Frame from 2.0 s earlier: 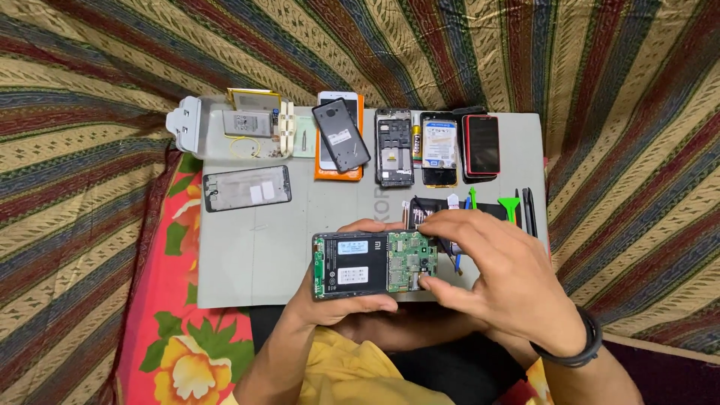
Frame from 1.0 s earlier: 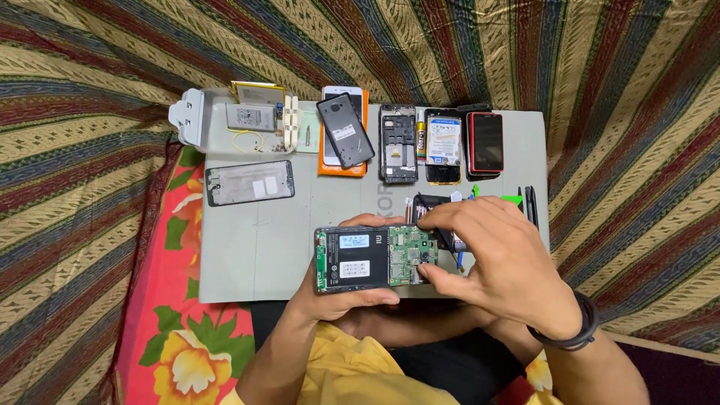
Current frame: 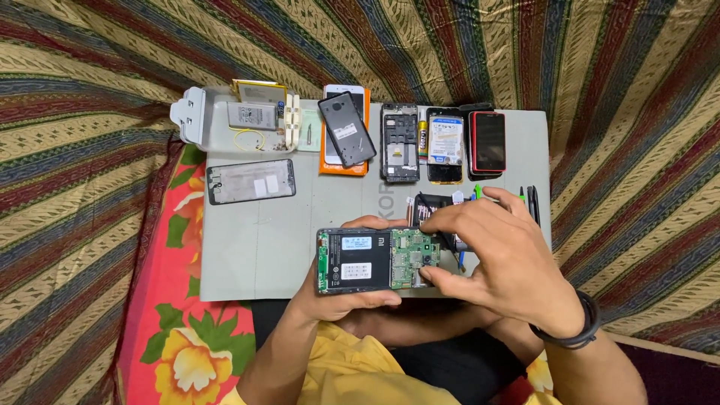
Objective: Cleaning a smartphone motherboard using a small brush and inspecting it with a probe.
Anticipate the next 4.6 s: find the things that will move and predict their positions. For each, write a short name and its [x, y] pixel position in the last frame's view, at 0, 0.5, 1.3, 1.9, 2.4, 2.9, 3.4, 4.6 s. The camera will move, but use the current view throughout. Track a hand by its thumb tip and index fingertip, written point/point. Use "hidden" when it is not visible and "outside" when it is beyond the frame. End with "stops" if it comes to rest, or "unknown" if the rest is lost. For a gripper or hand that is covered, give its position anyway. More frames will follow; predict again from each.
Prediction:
left hand: [393, 306]/[386, 227] [393, 305]/[390, 231] [393, 302]/[387, 229] [393, 302]/[388, 229] [392, 299]/[389, 226] [389, 297]/[379, 225] [382, 296]/[374, 214] [415, 294]/[383, 234]
right hand: [429, 272]/[430, 230] [428, 273]/[429, 230] [428, 270]/[428, 229] [427, 269]/[429, 228] [427, 267]/[427, 226] [428, 269]/[433, 219] [449, 287]/[451, 263] [444, 259]/[450, 253]

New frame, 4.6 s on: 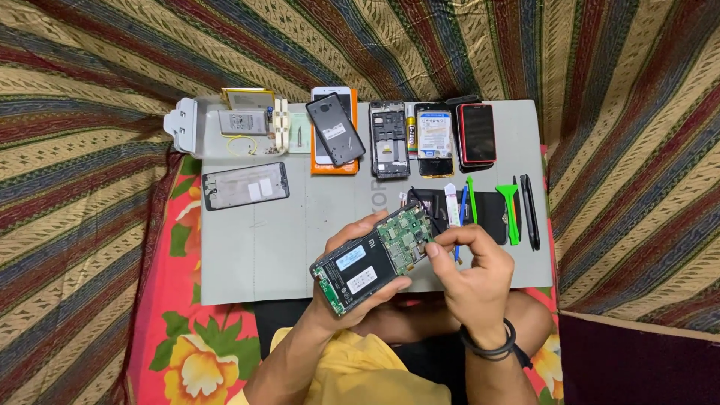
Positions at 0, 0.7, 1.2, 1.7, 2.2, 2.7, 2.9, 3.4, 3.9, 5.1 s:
opened black Mi smartphone: [371, 259] [371, 259] [373, 258] [372, 256] [372, 257] [372, 256] [372, 254] [374, 243] [374, 246] [374, 254]
left hand: [405, 286]/[369, 228] [406, 283]/[369, 228] [407, 283]/[372, 228] [408, 284]/[371, 226] [409, 285]/[372, 228] [409, 284]/[372, 225] [411, 278]/[369, 221] [412, 275]/[371, 211] [412, 274]/[369, 213] [415, 280]/[370, 220]
right hand: [432, 251]/[438, 244] [429, 245]/[437, 241] [432, 246]/[440, 241] [432, 245]/[442, 242] [433, 246]/[442, 241] [435, 245]/[443, 241] [435, 233]/[440, 244] [437, 229]/[440, 238] [440, 230]/[443, 240] [441, 238]/[446, 244]

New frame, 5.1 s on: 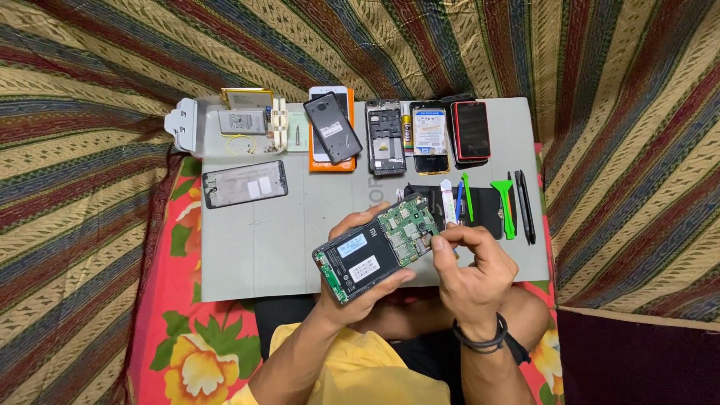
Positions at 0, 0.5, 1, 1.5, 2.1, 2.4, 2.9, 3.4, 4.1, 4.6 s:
green phone motherboard: [408, 230] [399, 238] [399, 242] [400, 243] [397, 243] [402, 246] [404, 251] [406, 249] [410, 247] [402, 238]
left hand: [413, 274]/[368, 215] [386, 286]/[359, 211] [390, 292]/[357, 216] [390, 295]/[358, 217] [391, 291]/[355, 218] [395, 296]/[358, 225] [397, 300]/[359, 231] [405, 293]/[364, 228] [408, 293]/[368, 233] [404, 283]/[362, 235]
right hand: [438, 232]/[443, 238] [422, 258]/[436, 257] [424, 258]/[438, 260] [423, 262]/[437, 264] [421, 259]/[438, 261] [434, 260]/[444, 258] [446, 257]/[448, 247] [448, 247]/[441, 239] [450, 231]/[444, 229] [429, 249]/[439, 240]

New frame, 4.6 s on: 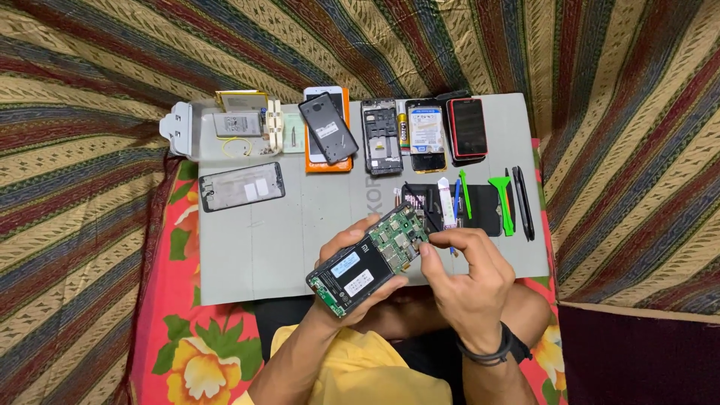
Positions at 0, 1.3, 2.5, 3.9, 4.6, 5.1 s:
left hand: [401, 283]/[358, 235] [403, 283]/[362, 232] [411, 270]/[368, 228] stops
right hand: [426, 248]/[436, 239] [433, 248]/[444, 243] [441, 242]/[442, 237] [425, 241]/[434, 227] [428, 239]/[424, 228] [425, 244]/[423, 233]

